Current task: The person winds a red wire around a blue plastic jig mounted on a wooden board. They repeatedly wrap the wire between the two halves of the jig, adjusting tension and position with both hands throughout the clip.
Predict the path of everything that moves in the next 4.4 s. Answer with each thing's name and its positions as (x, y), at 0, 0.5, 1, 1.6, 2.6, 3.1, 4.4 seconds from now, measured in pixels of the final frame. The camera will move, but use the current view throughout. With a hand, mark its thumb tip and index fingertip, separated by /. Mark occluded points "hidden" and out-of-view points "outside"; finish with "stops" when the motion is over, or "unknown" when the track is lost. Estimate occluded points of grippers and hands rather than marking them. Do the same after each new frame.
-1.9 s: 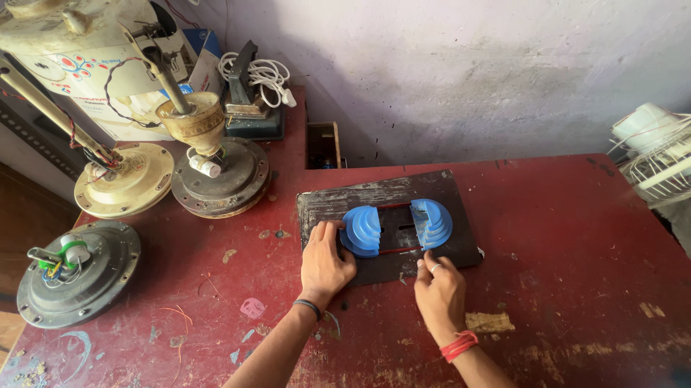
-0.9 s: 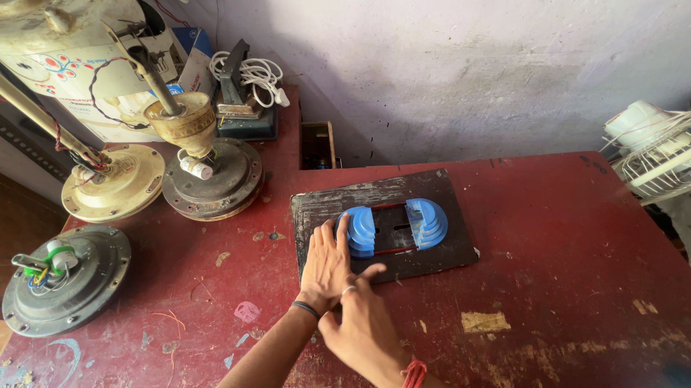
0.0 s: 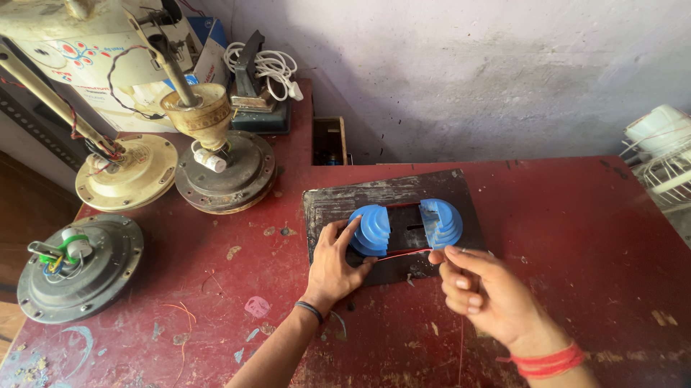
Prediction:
red wire: (416, 252) (394, 208) (395, 214) (358, 196) (428, 251) (416, 252) (411, 253)
left hand: (372, 262)/(357, 214) (369, 258)/(358, 217) (364, 252)/(357, 220) (351, 245)/(349, 220) (344, 237)/(349, 219) (385, 259)/(352, 211) (385, 259)/(353, 212)
right hand: (456, 253)/(439, 264) (398, 193)/(399, 188) (409, 202)/(407, 201) (363, 184)/(367, 180) (370, 198)/(398, 188) (384, 171)/(405, 178) (460, 212)/(464, 217)

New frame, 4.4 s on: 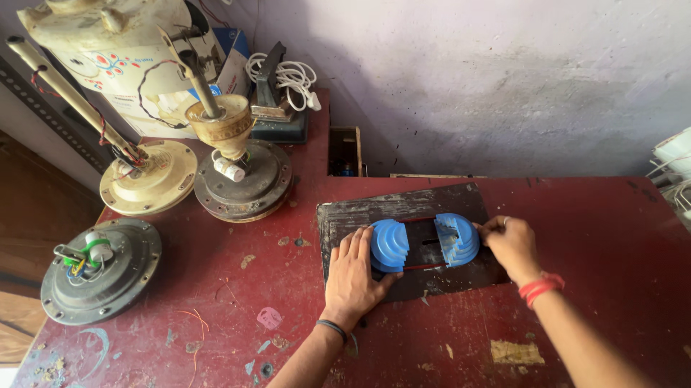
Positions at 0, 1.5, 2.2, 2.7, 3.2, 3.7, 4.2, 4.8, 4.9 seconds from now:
red wire: (425, 266) (420, 271) (421, 272) (425, 285) (431, 246) (424, 267) stops
left hand: (400, 274)/(367, 225) (406, 286)/(366, 225) (388, 278)/(367, 229) (370, 274)/(369, 229) (359, 261)/(365, 226) (357, 243)/(355, 226) (356, 236)/(352, 224) (359, 229)/(350, 228) (358, 227)/(350, 226)
right hand: (477, 225)/(481, 231) (384, 314)/(404, 291) (351, 338)/(362, 305) (455, 305)/(441, 312) (461, 250)/(452, 249) (443, 189)/(448, 184) (444, 203)/(451, 203) (442, 209)/(466, 227) (443, 210)/(462, 225)

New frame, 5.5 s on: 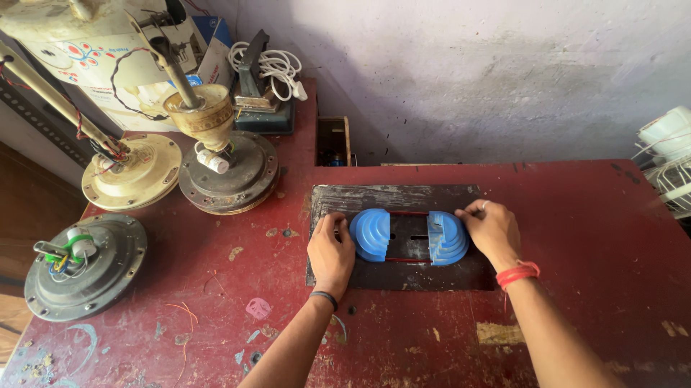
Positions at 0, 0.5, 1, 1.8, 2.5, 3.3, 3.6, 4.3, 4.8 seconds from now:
red wire: (408, 260) (408, 260) (409, 258) (411, 259) (408, 260) (381, 297) (416, 267) (406, 202) (411, 260)
left hand: (343, 221)/(342, 217) (344, 230)/(349, 222) (343, 231)/(346, 224) (348, 241)/(346, 232) (380, 277)/(361, 213) (370, 266)/(364, 215) (365, 265)/(365, 218) (346, 247)/(358, 220) (347, 235)/(354, 223)
right hand: (459, 212)/(465, 217) (468, 222)/(466, 218) (470, 259)/(469, 245) (446, 278)/(449, 262) (368, 294)/(392, 278) (389, 316)/(384, 328) (457, 275)/(443, 289) (430, 191)/(432, 187) (417, 188)/(433, 189)

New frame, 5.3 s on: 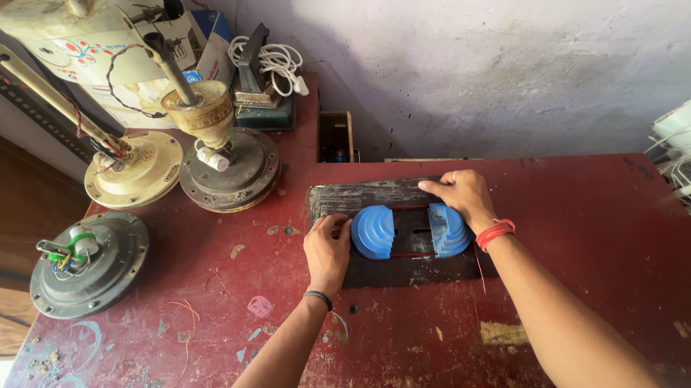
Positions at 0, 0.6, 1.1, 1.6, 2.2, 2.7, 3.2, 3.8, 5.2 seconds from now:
red wire: (412, 255) (411, 257) (411, 256) (411, 257) (411, 256) (413, 254) (412, 257) (413, 257) (400, 280)
left hand: (348, 220)/(345, 219) (346, 221)/(346, 218) (346, 221)/(346, 219) (346, 222)/(346, 220) (345, 223)/(345, 220) (351, 249)/(360, 211) (400, 282)/(360, 208) (406, 285)/(355, 208) (354, 255)/(354, 213)
right hand: (423, 187)/(441, 195) (444, 199)/(453, 196) (473, 216)/(473, 214) (475, 235)/(470, 223) (463, 259)/(464, 247) (427, 276)/(433, 262) (380, 295)/(407, 271) (336, 321)/(371, 284) (440, 306)/(427, 314)

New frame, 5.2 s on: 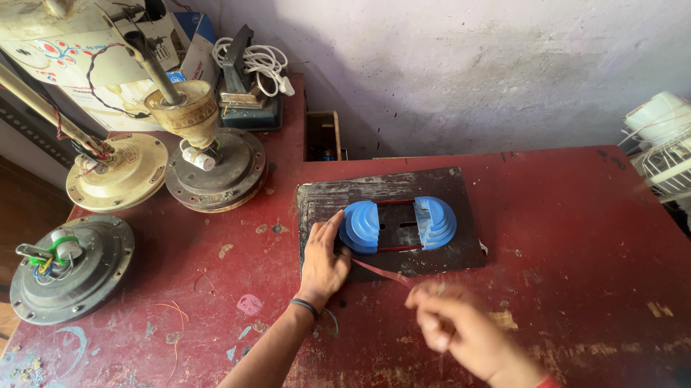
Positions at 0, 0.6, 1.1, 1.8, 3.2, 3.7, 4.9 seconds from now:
red wire: (387, 274) (390, 194) (401, 249) (397, 251) (396, 242) (399, 245) (400, 254)
left hand: (341, 251)/(340, 210) (335, 239)/(340, 210) (332, 222)/(331, 211) (335, 210)/(322, 213) (331, 224)/(325, 206) (317, 210)/(313, 213) (379, 260)/(353, 204)
right hand: (425, 297)/(414, 305) (415, 180)/(414, 177) (413, 176)/(422, 173) (417, 184)/(426, 186) (452, 198)/(455, 202) (452, 197)/(454, 199) (460, 206)/(461, 207)

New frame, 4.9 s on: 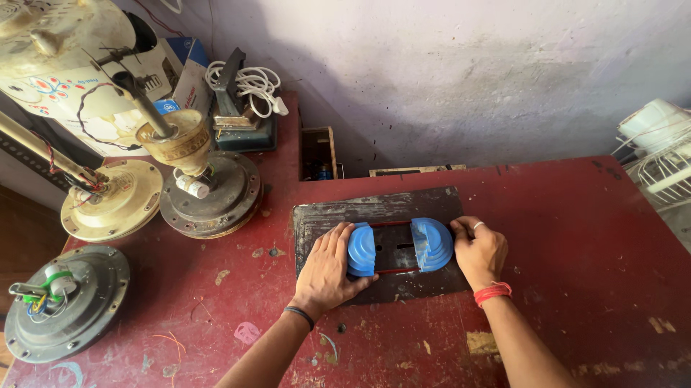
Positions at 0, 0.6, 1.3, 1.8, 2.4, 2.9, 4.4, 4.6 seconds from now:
right hand: (457, 221)/(457, 221) (458, 227)/(457, 224) (460, 250)/(451, 233) (456, 255)/(453, 242) (444, 267)/(446, 255) (429, 276)/(436, 267) (373, 284)/(386, 272) (363, 284)/(368, 286)

